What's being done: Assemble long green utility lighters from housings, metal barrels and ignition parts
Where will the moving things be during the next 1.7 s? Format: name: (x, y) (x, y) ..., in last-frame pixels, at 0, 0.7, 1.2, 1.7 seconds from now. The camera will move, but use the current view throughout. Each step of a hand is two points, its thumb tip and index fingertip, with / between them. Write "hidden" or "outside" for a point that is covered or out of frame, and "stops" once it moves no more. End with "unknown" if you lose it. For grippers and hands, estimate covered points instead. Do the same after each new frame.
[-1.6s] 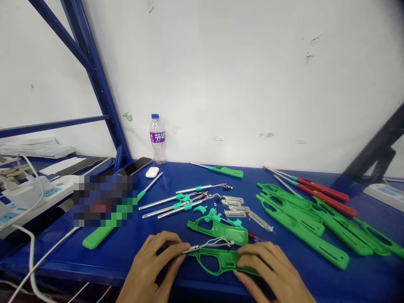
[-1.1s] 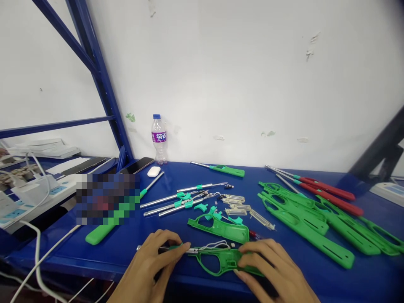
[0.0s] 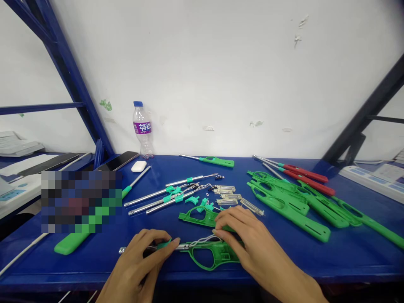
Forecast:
left hand: (160, 254)/(179, 239) (161, 252)/(179, 238) (162, 254)/(177, 238) (175, 226)/(181, 217)
right hand: (217, 230)/(214, 237) (214, 232)/(210, 236) (230, 258)/(226, 260) (225, 257)/(223, 254)

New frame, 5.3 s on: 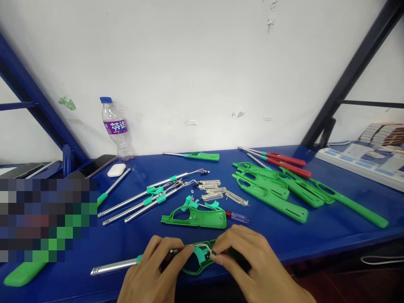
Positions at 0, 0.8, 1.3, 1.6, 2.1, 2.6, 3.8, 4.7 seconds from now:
metal barrel with teal collar and wires: (134, 263) (136, 257) (137, 256) (137, 255) (139, 253) (140, 251) stops

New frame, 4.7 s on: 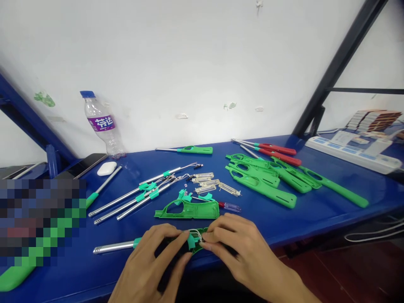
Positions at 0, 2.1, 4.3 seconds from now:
metal barrel with teal collar and wires: (133, 244) hidden (117, 270)
teal plastic trigger: (192, 242) hidden (181, 253)
right hand: (204, 243)/(203, 248) (206, 234)/(198, 241) (190, 225)/(190, 217)

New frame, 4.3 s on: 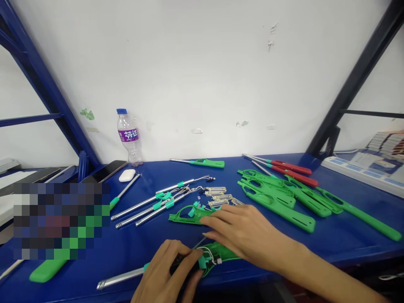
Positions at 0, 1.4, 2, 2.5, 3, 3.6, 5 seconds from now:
green lighter housing half: (215, 254) (217, 254) (216, 254) (215, 252) (214, 244) (219, 246) (219, 246)
metal barrel with teal collar and wires: (141, 272) (154, 249) (151, 251) (150, 250) (151, 245) (156, 246) (156, 246)
teal plastic trigger: (203, 262) (204, 248) stops
green lighter housing half: (199, 217) (199, 217) (199, 217) (199, 217) (201, 220) (243, 187) (241, 192)
clear plastic gas tank: (237, 203) (237, 203) (237, 203) (237, 203) (237, 203) (237, 203) (244, 194)
left hand: (189, 263)/(203, 251) (173, 249)/(179, 236) (171, 246)/(181, 239) (175, 245)/(185, 247) (175, 244)/(184, 236) (185, 230)/(188, 211) (202, 201)/(197, 201)
right hand: (206, 237)/(206, 228) (230, 221)/(224, 221) (217, 271)/(219, 247) (216, 273)/(221, 247) (211, 219)/(213, 218) (250, 184)/(250, 190) (242, 197)/(237, 194)

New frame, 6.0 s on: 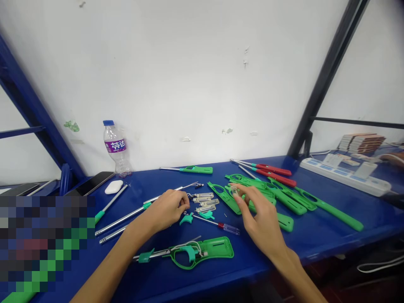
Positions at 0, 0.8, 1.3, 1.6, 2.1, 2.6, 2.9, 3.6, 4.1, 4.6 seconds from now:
clear plastic gas tank: (236, 191) (238, 194) (239, 196) (241, 203) (244, 208) (215, 231) (215, 232) (209, 233) (206, 233) (203, 236)
left hand: (193, 209)/(189, 206) (194, 209)/(190, 205) (195, 209)/(193, 204) (195, 203)/(193, 198) (189, 194)/(186, 200) (189, 217)/(188, 224) (195, 218)/(194, 226) (197, 225)/(197, 222) (198, 225)/(198, 222) (207, 231)/(199, 231)
right hand: (236, 196)/(230, 187) (235, 198)/(231, 191) (237, 201)/(234, 195) (235, 206)/(236, 199) (241, 214)/(242, 209) (213, 232)/(211, 218) (215, 237)/(208, 232) (213, 240)/(207, 234) (213, 240)/(207, 238) (219, 238)/(207, 242)

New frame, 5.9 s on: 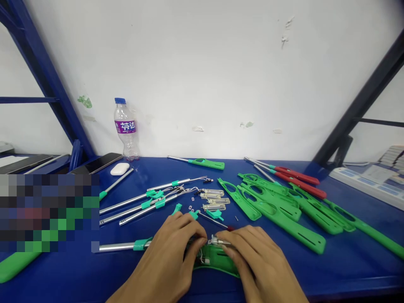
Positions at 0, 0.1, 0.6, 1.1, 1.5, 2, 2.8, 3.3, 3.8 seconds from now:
left hand: (202, 236)/(206, 249) (203, 235)/(208, 247) (199, 233)/(209, 245) (201, 235)/(210, 248) (202, 234)/(211, 248) (202, 235)/(212, 248) (195, 236)/(194, 245) (194, 233)/(192, 251) (192, 242)/(196, 261)

